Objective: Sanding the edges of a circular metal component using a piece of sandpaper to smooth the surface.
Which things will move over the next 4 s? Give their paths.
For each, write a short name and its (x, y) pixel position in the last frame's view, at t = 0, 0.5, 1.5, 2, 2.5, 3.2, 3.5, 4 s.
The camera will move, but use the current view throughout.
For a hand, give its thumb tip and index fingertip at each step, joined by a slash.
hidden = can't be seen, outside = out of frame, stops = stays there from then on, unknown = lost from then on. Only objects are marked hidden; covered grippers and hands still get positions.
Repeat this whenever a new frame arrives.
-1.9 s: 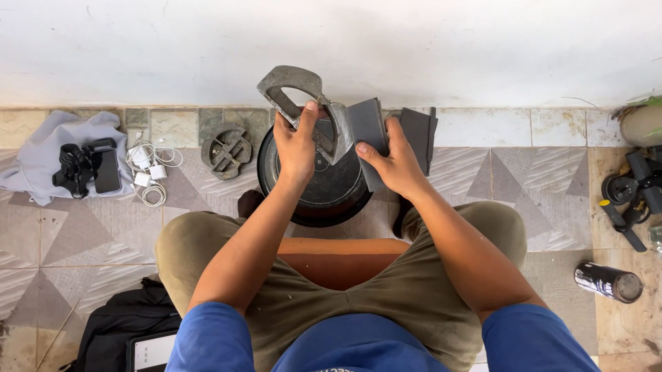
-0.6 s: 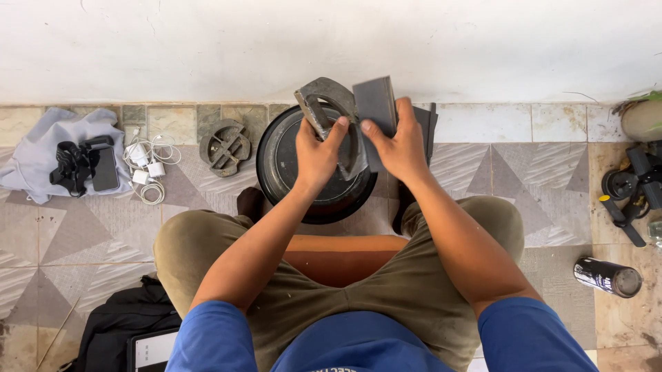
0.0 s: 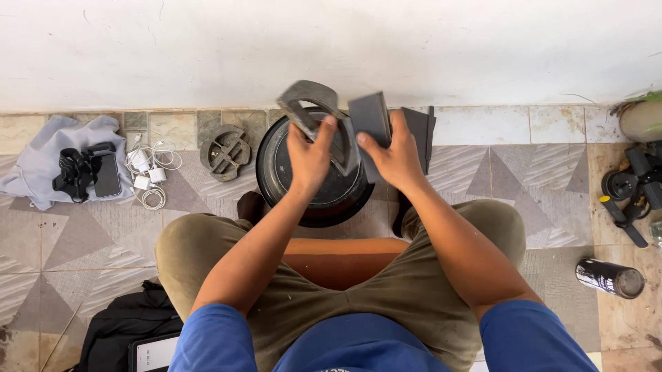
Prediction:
grey semicircular metal component: (319, 124) (334, 135) (317, 120) (331, 138) (316, 122) (328, 125) (322, 123) (309, 120)
folded dark grey sandpaper: (371, 134) (373, 122) (364, 135) (363, 135) (362, 138) (365, 127) (370, 127) (362, 147)
left hand: (334, 115)/(324, 120) (347, 128)/(337, 130) (326, 108)/(321, 111) (342, 126)/(336, 131) (315, 105)/(316, 111) (319, 109)/(327, 118) (315, 110)/(321, 118) (301, 108)/(305, 111)
right hand: (352, 132)/(377, 128) (355, 122)/(381, 120) (350, 132)/(363, 127) (350, 131)/(363, 125) (349, 134)/(365, 132) (352, 126)/(370, 123) (358, 130)/(382, 124) (353, 153)/(373, 136)

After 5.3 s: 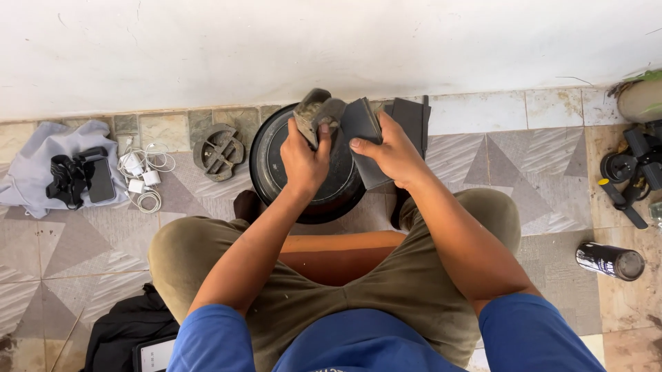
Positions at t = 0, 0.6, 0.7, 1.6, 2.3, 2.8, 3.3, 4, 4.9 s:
grey semicircular metal component: (319, 119) (320, 125) (323, 128) (338, 142) (335, 137) (310, 122) (294, 113) (317, 128) (325, 127)
folded dark grey sandpaper: (366, 142) (368, 138) (370, 143) (371, 137) (365, 128) (373, 152) (386, 147) (361, 152) (359, 151)
left hand: (320, 124)/(308, 123) (312, 113)/(314, 122) (311, 116)/(315, 125) (336, 116)/(338, 136) (328, 113)/(334, 133) (298, 101)/(308, 123) (282, 83)/(298, 103) (298, 109)/(316, 116) (310, 103)/(327, 118)
right hand: (347, 136)/(353, 118) (350, 133)/(357, 126) (354, 139)/(361, 131) (364, 127)/(367, 119) (361, 115)/(367, 108) (362, 149)/(364, 132) (381, 148)/(379, 125) (358, 149)/(371, 133) (349, 155)/(355, 140)

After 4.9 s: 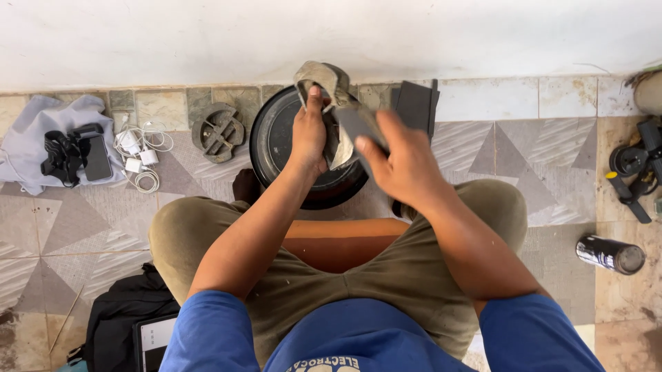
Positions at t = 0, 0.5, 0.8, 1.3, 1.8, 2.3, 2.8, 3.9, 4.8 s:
grey semicircular metal component: (328, 112) (336, 123) (329, 114) (305, 101) (298, 101) (294, 102) (297, 104) (300, 101) (303, 101)
folded dark grey sandpaper: (364, 138) (376, 122) (366, 135) (358, 143) (354, 146) (353, 148) (344, 143) (345, 146) (345, 133)
left hand: (313, 84)/(331, 102) (322, 98)/(335, 111) (322, 89)/(339, 104) (278, 77)/(324, 78) (274, 100)/(286, 96) (278, 73)/(295, 85) (277, 86)/(295, 86) (282, 83)/(307, 84) (293, 84)/(313, 87)
right hand: (353, 142)/(361, 126) (372, 111)/(380, 97) (351, 125)/(359, 112) (360, 136)/(355, 98) (343, 163)/(341, 118) (342, 159)/(339, 120) (335, 160)/(331, 118) (333, 167)/(328, 127) (331, 151)/(327, 108)

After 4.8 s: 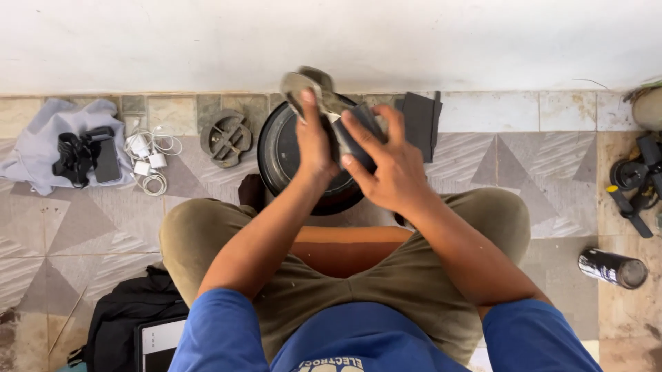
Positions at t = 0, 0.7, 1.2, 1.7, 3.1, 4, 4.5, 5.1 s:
grey semicircular metal component: (319, 107) (314, 112) (324, 119) (332, 117) (308, 108) (324, 114) (320, 112) (303, 93)
folded dark grey sandpaper: (360, 138) (358, 152) (361, 141) (366, 142) (378, 151) (370, 141) (364, 134) (381, 139)
left hand: (311, 91)/(329, 95) (306, 89)/(321, 99) (320, 96)/(333, 105) (328, 91)/(333, 102) (276, 79)/(322, 85) (305, 94)/(328, 101) (309, 92)/(325, 112) (272, 79)/(282, 86)
right hand: (346, 156)/(344, 114) (345, 169)/(340, 130) (343, 154)/(342, 113) (351, 158)/(349, 117) (364, 169)/(365, 125) (355, 152)/(353, 109) (349, 152)/(350, 109) (367, 154)/(370, 114)

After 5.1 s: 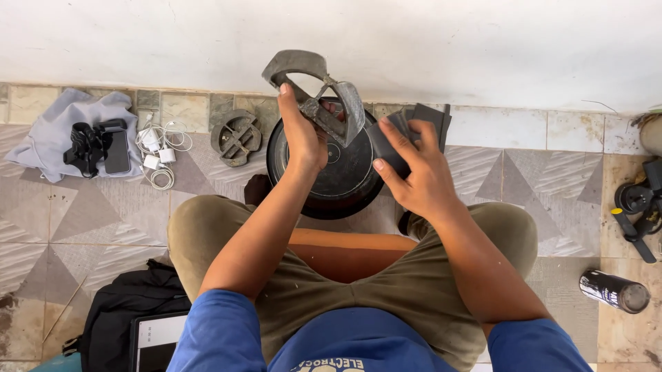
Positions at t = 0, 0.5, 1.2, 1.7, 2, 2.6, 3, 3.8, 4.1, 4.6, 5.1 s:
grey semicircular metal component: (316, 98) (320, 98) (316, 121) (359, 139) (348, 146) (332, 116) (319, 117) (308, 127) (315, 136) (313, 135) (307, 136)
folded dark grey sandpaper: (391, 147) (381, 156) (372, 165) (408, 175) (397, 178) (389, 160) (373, 154) (356, 174) (358, 163) (360, 176) (359, 165)
left hand: (288, 83)/(295, 90) (294, 88)/(291, 84) (293, 109)/(320, 117) (357, 126)/(346, 124) (345, 134)/(337, 132) (322, 98)/(332, 105) (311, 100)/(322, 105) (295, 115)/(315, 118) (306, 121)/(320, 125) (303, 123)/(323, 123) (299, 123)/(317, 125)
right hand: (377, 161)/(382, 122) (379, 146)/(378, 115) (368, 149)/(369, 121) (408, 157)/(411, 136) (392, 160)/(393, 138) (385, 147)/(386, 122) (363, 140)/(365, 113) (350, 163)/(349, 139) (353, 150)/(354, 126) (353, 168)/(353, 143) (357, 153)/(347, 131)

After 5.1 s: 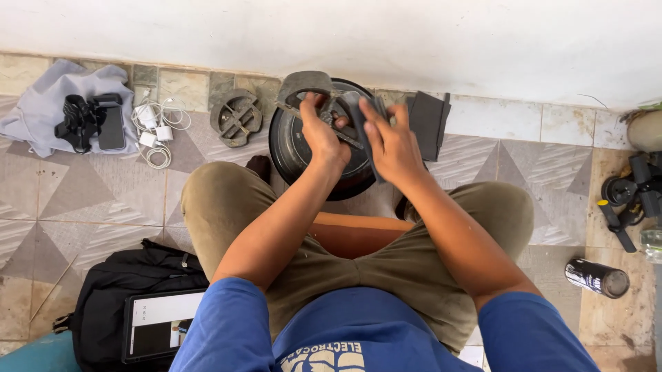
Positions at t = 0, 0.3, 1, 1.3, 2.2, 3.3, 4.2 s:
grey semicircular metal component: (319, 106) (312, 107) (324, 111) (335, 118) (350, 120) (328, 109) (319, 99)
folded dark grey sandpaper: (370, 136) (370, 150) (375, 151) (382, 149) (391, 125) (382, 123) (378, 141)
left hand: (312, 91)/(328, 96) (297, 91)/(318, 95) (317, 93)/(337, 102) (327, 96)/(343, 108) (346, 102)/(353, 113) (317, 90)/(337, 94) (317, 85)/(314, 87)
right hand: (368, 125)/(360, 101) (363, 138)/(356, 115) (368, 136)/(362, 115) (374, 138)/(370, 117) (384, 113)/(383, 88) (380, 106)/(378, 83) (370, 133)/(364, 110)

